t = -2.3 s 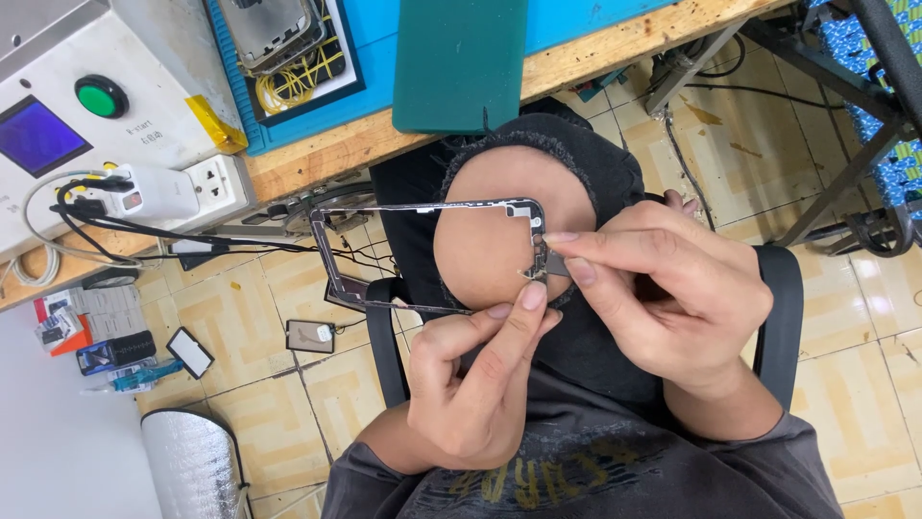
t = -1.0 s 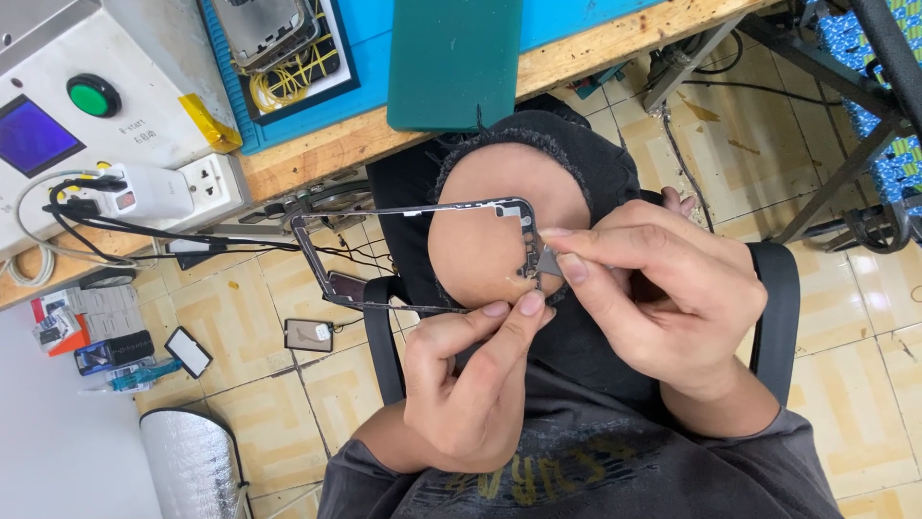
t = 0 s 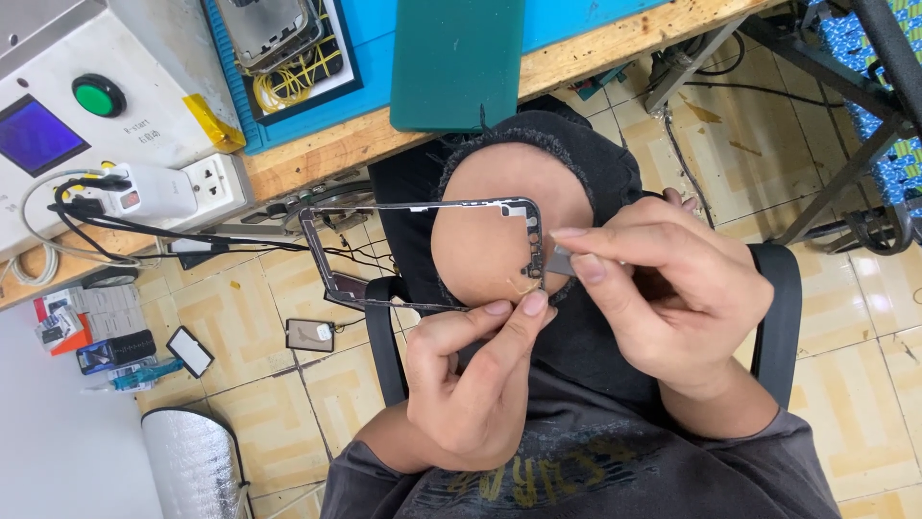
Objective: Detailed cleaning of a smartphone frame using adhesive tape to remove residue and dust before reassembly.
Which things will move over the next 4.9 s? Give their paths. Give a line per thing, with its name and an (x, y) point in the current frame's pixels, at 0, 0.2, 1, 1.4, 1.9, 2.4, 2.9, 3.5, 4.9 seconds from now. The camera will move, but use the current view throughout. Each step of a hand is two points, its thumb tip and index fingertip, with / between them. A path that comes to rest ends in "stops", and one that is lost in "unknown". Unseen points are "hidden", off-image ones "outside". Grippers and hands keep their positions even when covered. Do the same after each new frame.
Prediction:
black smartphone bezel frame: (425, 257) (428, 257) (669, 416) outside (806, 387) (521, 368) (463, 257) (435, 253) (408, 226)
small metal razor blade: (563, 261) (602, 242) (830, 171) outside outside outside (631, 292) (586, 292) (569, 259)
left hand: (544, 299)/(532, 301) (545, 305)/(531, 305) (787, 488)/outside outside (868, 391)/outside (673, 420)/(713, 460) (571, 318)/(576, 320) (519, 354)/(544, 330) (525, 308)/(530, 306)
right hand: (577, 247)/(574, 228) (622, 225)/(614, 207) (866, 165)/(833, 150) outside outside outside (654, 295)/(652, 269) (592, 305)/(592, 263) (590, 257)/(591, 236)

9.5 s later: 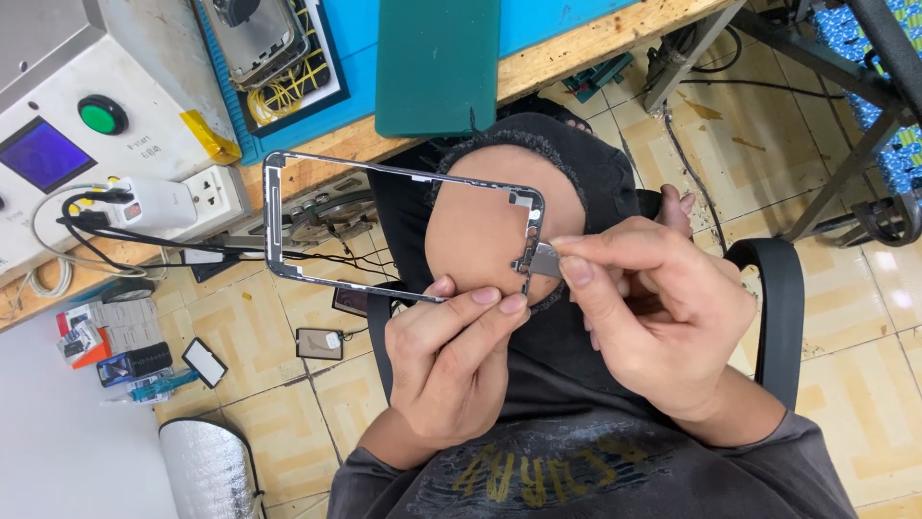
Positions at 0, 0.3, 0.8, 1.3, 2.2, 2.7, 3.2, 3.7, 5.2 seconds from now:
black smartphone bezel frame: (401, 229) (400, 231) (400, 231) (409, 233) (373, 343) (408, 292) (409, 261) (402, 269) (392, 278)
small metal razor blade: (547, 261) (548, 260) (546, 259) (635, 199) (449, 203) (618, 299) (568, 301) (549, 295) (548, 296)
left hand: (506, 307)/(514, 306) (509, 310)/(515, 306) (511, 305)/(512, 308) (505, 301)/(512, 316) (550, 407)/(550, 392) (523, 374)/(517, 363) (519, 348)/(516, 339) (513, 353)/(510, 345) (515, 348)/(508, 344)
right hand: (570, 258)/(567, 244) (573, 260)/(571, 247) (569, 256)/(564, 238) (670, 204)/(663, 180) (469, 207)/(444, 162) (635, 304)/(632, 261) (584, 301)/(579, 273) (565, 288)/(563, 275) (566, 293)/(566, 274)

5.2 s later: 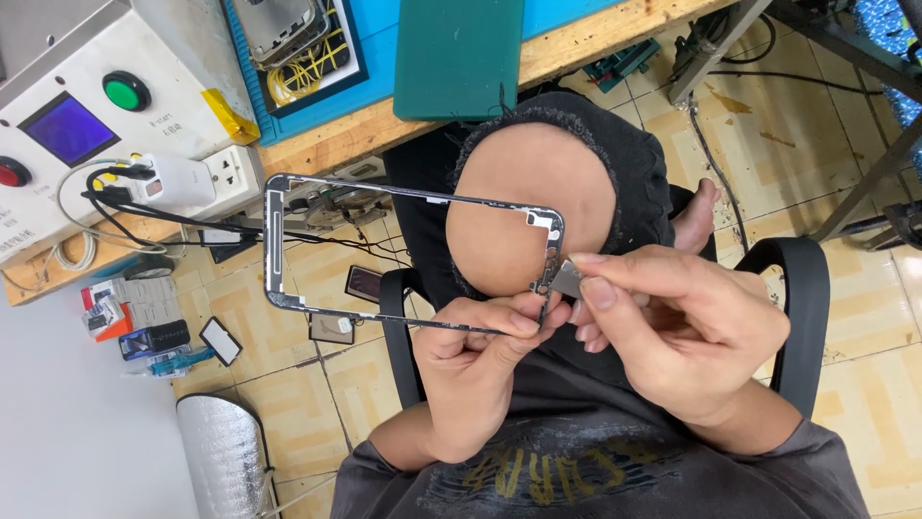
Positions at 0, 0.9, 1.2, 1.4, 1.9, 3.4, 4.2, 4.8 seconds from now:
black smartphone bezel frame: (411, 257) (412, 257) (410, 258) (411, 258) (413, 251) (415, 245) stops

